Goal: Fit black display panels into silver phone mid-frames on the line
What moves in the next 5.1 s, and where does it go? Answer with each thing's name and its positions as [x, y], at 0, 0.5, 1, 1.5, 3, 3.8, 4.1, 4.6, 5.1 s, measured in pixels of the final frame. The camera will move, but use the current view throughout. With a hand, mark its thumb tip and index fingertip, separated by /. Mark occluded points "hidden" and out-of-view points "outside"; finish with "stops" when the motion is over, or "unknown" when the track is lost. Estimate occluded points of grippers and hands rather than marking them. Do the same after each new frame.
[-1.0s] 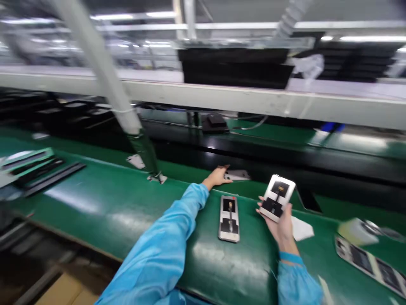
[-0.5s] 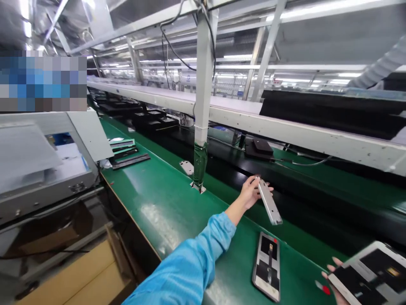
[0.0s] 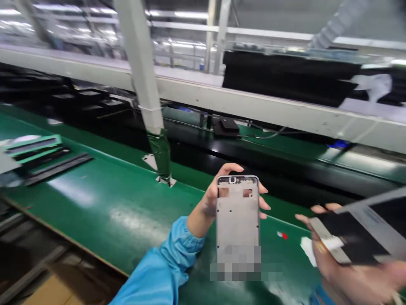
silver phone mid-frame: [239, 225] [253, 229] [240, 193] [232, 185] [236, 183] [262, 193] [262, 196] [258, 190] [278, 226]
black display panel: [343, 222] outside [373, 214] [327, 208] hidden [271, 191] [263, 196] [262, 191] [278, 227]
left hand: [213, 187]/[240, 171] [223, 195]/[246, 179] [223, 155]/[238, 152] [208, 153]/[230, 144] [224, 150]/[236, 148] [255, 187]/[256, 167] [260, 196]/[261, 172] [260, 183]/[260, 166] [272, 188]/[285, 206]

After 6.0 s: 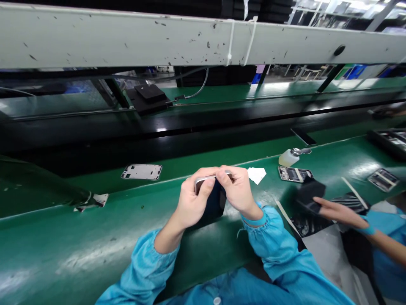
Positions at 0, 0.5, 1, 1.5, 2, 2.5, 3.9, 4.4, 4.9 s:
silver phone mid-frame: [211, 199] [154, 166] [151, 166] [160, 171] [173, 161] [185, 155] hidden hidden hidden
black display panel: [211, 202] [170, 164] [164, 165] [161, 171] [171, 161] [184, 156] [233, 149] stops
black display panel: [309, 196] [309, 196] [309, 196] [309, 196] [309, 196] [309, 196] [269, 196] [206, 174] [199, 171]
right hand: [217, 168]/[223, 186] [181, 188]/[195, 200] [175, 198]/[194, 204] [174, 210]/[189, 219] [197, 175]/[201, 196] [208, 162]/[210, 182] [276, 177]/[284, 174] [204, 162]/[206, 153] [203, 156]/[203, 152]

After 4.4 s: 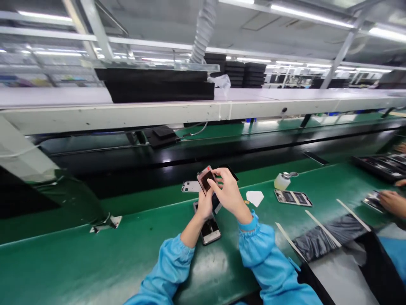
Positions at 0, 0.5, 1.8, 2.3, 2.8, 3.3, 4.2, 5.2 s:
silver phone mid-frame: [192, 186] [192, 186] [192, 186] [192, 186] [223, 178] [212, 171] [149, 230] [158, 193]
black display panel: [209, 184] [206, 184] [192, 178] [214, 192] [243, 178] [246, 177] [240, 164] hidden
left hand: [211, 182]/[209, 171] [210, 188]/[210, 174] [197, 173]/[201, 174] [213, 181]/[221, 187] [216, 180]/[214, 172] [210, 174]/[200, 164] [133, 216]/[170, 177] [126, 181]/[141, 162]
right hand: [207, 180]/[209, 175] [207, 175]/[207, 174] [238, 196]/[242, 198] [218, 195]/[215, 204] [251, 176]/[237, 179] [252, 178]/[239, 179] [251, 178]/[231, 170] unknown

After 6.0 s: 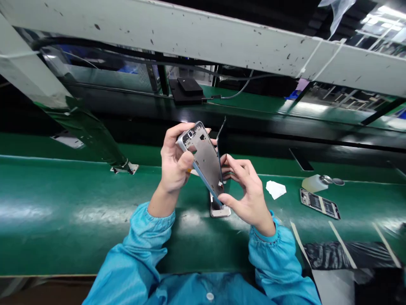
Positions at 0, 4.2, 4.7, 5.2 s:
silver phone mid-frame: [203, 161] [189, 180] [190, 174] [195, 173]
black display panel: [220, 152] [183, 185] [184, 177] [191, 176]
left hand: [187, 153]/[190, 129] [118, 155]/[169, 139] [122, 155]/[168, 139] [149, 137]/[188, 134]

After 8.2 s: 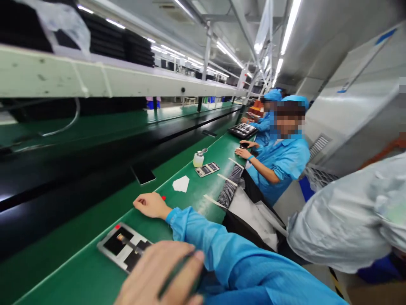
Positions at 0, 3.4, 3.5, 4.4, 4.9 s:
black display panel: hidden [209, 190] [209, 190] [211, 192] [196, 211]
right hand: [134, 204]/[133, 208] [155, 214]/[152, 211] [173, 210]/[168, 204] [204, 188]/[203, 183] [195, 203]/[186, 208]

